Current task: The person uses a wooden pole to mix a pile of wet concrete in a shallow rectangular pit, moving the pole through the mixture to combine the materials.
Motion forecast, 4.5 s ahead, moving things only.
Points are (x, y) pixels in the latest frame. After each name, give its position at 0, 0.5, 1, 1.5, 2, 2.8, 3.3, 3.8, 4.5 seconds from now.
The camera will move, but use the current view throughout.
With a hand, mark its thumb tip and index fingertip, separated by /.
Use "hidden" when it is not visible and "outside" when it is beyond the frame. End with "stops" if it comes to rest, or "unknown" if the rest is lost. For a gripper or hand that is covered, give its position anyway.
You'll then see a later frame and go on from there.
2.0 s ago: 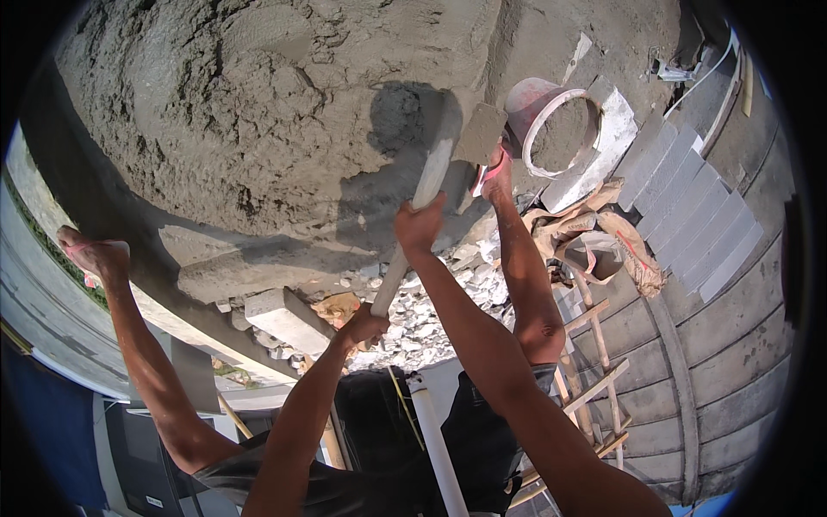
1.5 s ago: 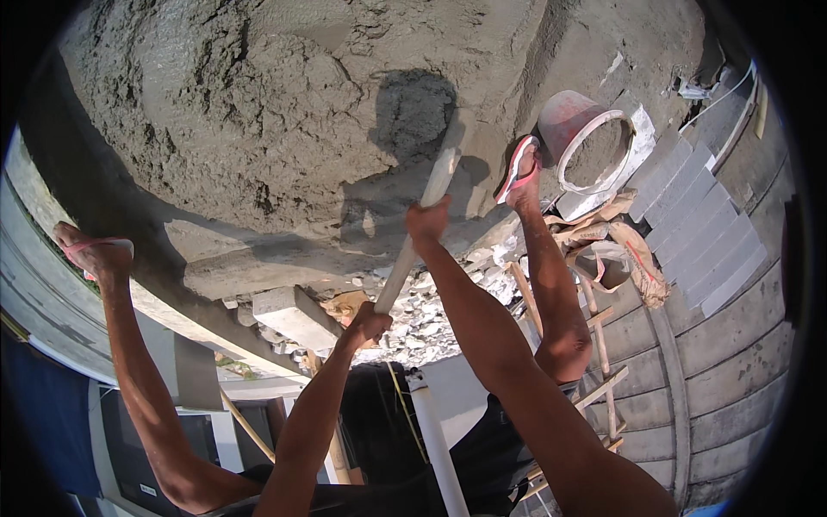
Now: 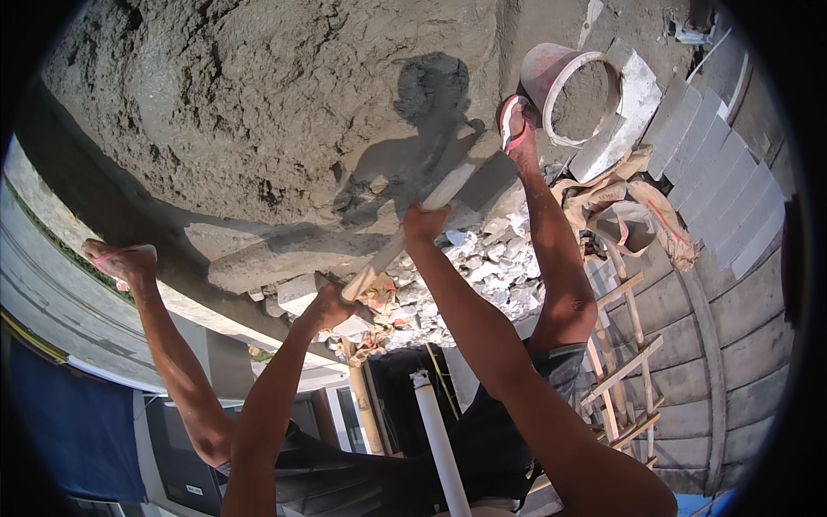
wooden-handled hoe: (433, 203) (412, 195) (313, 230) (279, 266) (304, 157) (465, 111) (339, 228) (367, 183) (402, 64)
left hand: (352, 310)/(346, 302) (356, 297)/(354, 291) (254, 318)/(248, 308) (141, 390)/(137, 370) (311, 353)/(299, 328) (467, 227)/(444, 203) (218, 350)/(211, 324) (335, 348)/(317, 322) (393, 222)/(367, 203)
right hand: (414, 202)/(435, 203) (398, 190)/(415, 187) (322, 190)/(328, 196) (261, 241)/(265, 246) (296, 134)/(307, 137) (462, 60)/(466, 61) (311, 222)/(313, 220) (349, 151)/(357, 150) (369, 15)/(379, 22)

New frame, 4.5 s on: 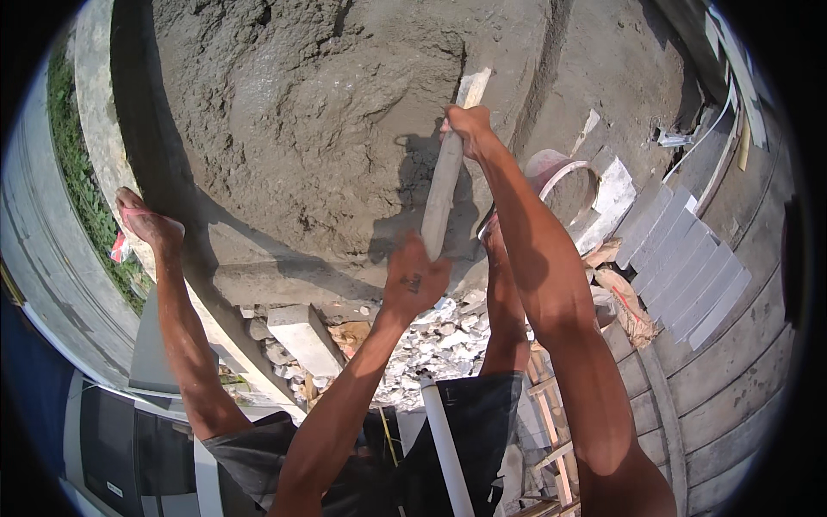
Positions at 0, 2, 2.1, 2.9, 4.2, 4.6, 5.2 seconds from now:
wooden-handled hoe: (451, 153) (397, 159) (365, 208) (351, 286) (396, 249) (356, 281) (356, 234)
left hand: (427, 256)/(407, 241) (425, 282)/(414, 280) (371, 354)/(351, 337) (276, 383)/(273, 358) (336, 347)/(326, 325) (200, 318)/(201, 298) (312, 333)/(301, 309)
right hand: (432, 108)/(436, 115) (381, 124)/(401, 107) (355, 175)/(362, 172) (353, 246)/(360, 241) (402, 207)/(402, 212) (316, 271)/(315, 268) (370, 190)/(381, 195)

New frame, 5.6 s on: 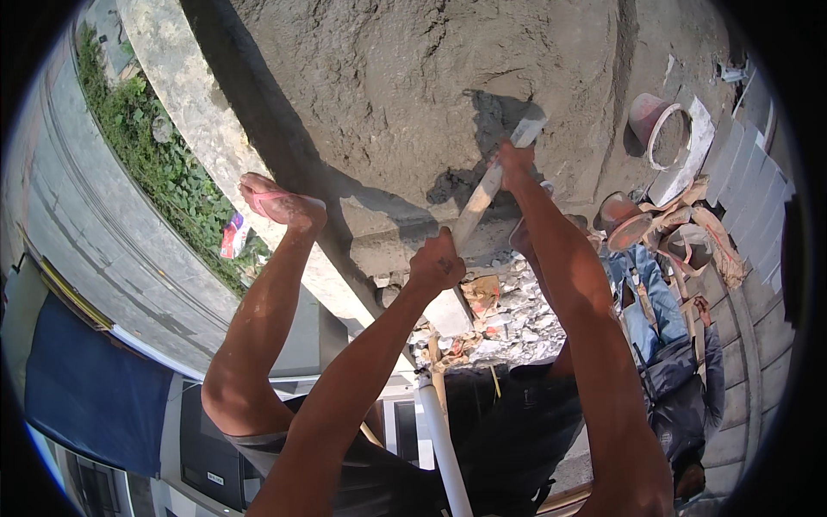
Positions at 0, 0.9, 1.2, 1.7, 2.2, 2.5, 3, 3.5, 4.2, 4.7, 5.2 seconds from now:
wooden-handled hoe: (491, 184) (470, 174) (481, 209) (465, 197) (574, 145) (486, 180) (558, 279) (604, 356) (561, 315) (589, 204) (503, 197)
left hand: (454, 262)/(441, 242) (407, 262)/(400, 242) (383, 279)/(379, 255) (392, 293)/(386, 272) (507, 228)/(498, 201) (451, 292)/(431, 273) (571, 386)/(556, 367) (563, 437)/(560, 410) (478, 318)/(483, 303) (496, 285)/(503, 261) (483, 301)/(465, 276)
right hand: (497, 140)/(511, 142) (470, 151)/(495, 155) (485, 190)/(506, 187) (459, 184)/(480, 177) (583, 108)/(592, 114) (476, 149)/(483, 151) (543, 211)/(535, 211) (606, 325)/(601, 323) (574, 307)/(575, 313) (600, 182)/(606, 185) (490, 165)/(494, 163)

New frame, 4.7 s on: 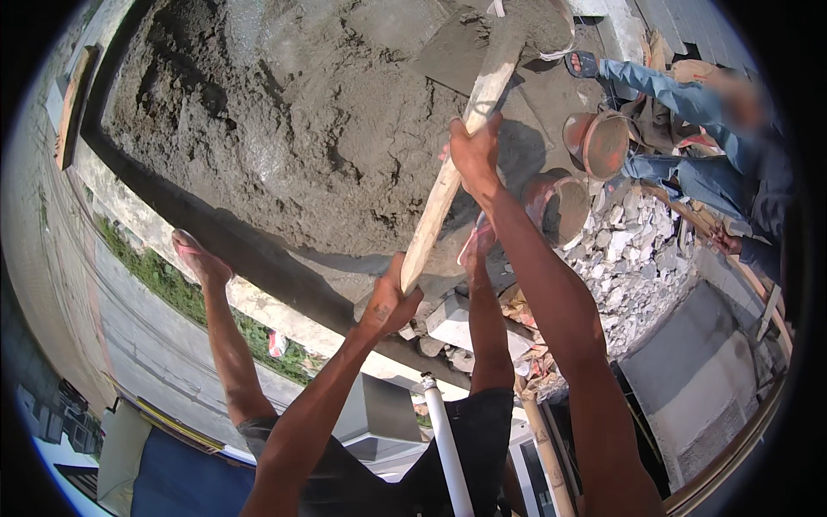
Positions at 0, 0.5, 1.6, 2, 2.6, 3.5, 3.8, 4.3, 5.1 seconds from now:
wooden-handled hoe: (463, 149) (386, 204) (620, 303) (597, 290) (482, 179) (570, 274) (684, 283) (637, 206) (394, 113)
left hand: (417, 288)/(413, 262) (398, 309)/(379, 293) (523, 407)/(527, 367) (457, 335)/(464, 314) (435, 281)/(427, 257) (591, 383)/(559, 320) (652, 401)/(669, 333) (535, 271)/(545, 237) (381, 233)/(370, 218)
right hand: (454, 120)/(480, 115) (389, 183)/(404, 178) (600, 274)/(603, 274) (577, 273)/(598, 279) (488, 135)/(509, 134) (500, 209)/(498, 214) (627, 212)/(622, 216) (626, 182)/(634, 186) (407, 62)/(431, 60)

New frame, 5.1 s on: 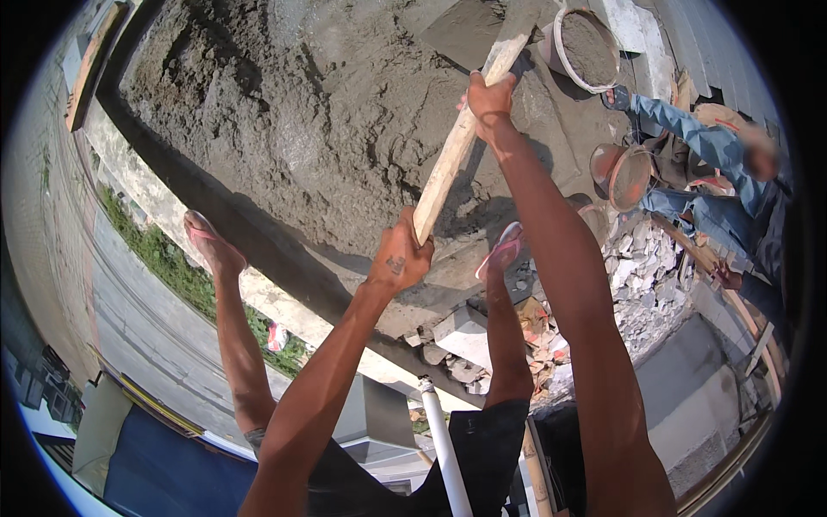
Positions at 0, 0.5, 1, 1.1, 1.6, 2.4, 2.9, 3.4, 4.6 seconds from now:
wooden-handled hoe: (465, 129) (415, 211) (651, 315) (680, 324) (667, 264) (509, 227) (423, 182) (423, 182) (404, 207)
left hand: (430, 246)/(419, 228) (420, 318)/(392, 286) (652, 415)/(655, 352) (663, 421)/(676, 361) (562, 316)/(591, 281) (468, 344)/(457, 296) (371, 323)/(365, 292) (425, 234)/(406, 220) (424, 360)/(401, 322)
right hand: (473, 77)/(493, 79) (416, 174)/(421, 177) (583, 237)/(578, 243) (623, 248)/(618, 252) (662, 236)/(668, 239) (498, 189)/(510, 179) (491, 309)/(500, 294) (451, 209)/(452, 204) (392, 249)/(406, 239)

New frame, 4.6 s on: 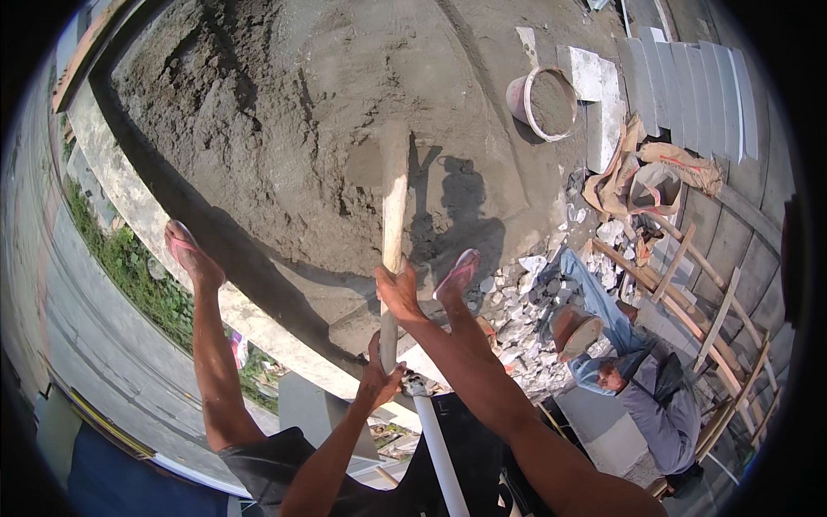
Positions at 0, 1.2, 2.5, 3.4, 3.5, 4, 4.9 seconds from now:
wooden-handled hoe: (393, 233) (499, 84) (467, 220) (526, 169) (524, 191) (510, 231) (516, 219)
left hand: (400, 367)/(377, 334) (536, 135)/(511, 116) (460, 315)/(450, 307) (552, 246)/(545, 247) (555, 267)/(549, 270) (513, 297)/(498, 298) (501, 308)/(496, 306)
right hand: (372, 269)/(382, 260) (470, 59)/(476, 59) (454, 230)/(465, 222) (505, 181)/(511, 168) (514, 201)/(521, 189) (492, 225)/(495, 228) (496, 232)/(500, 226)

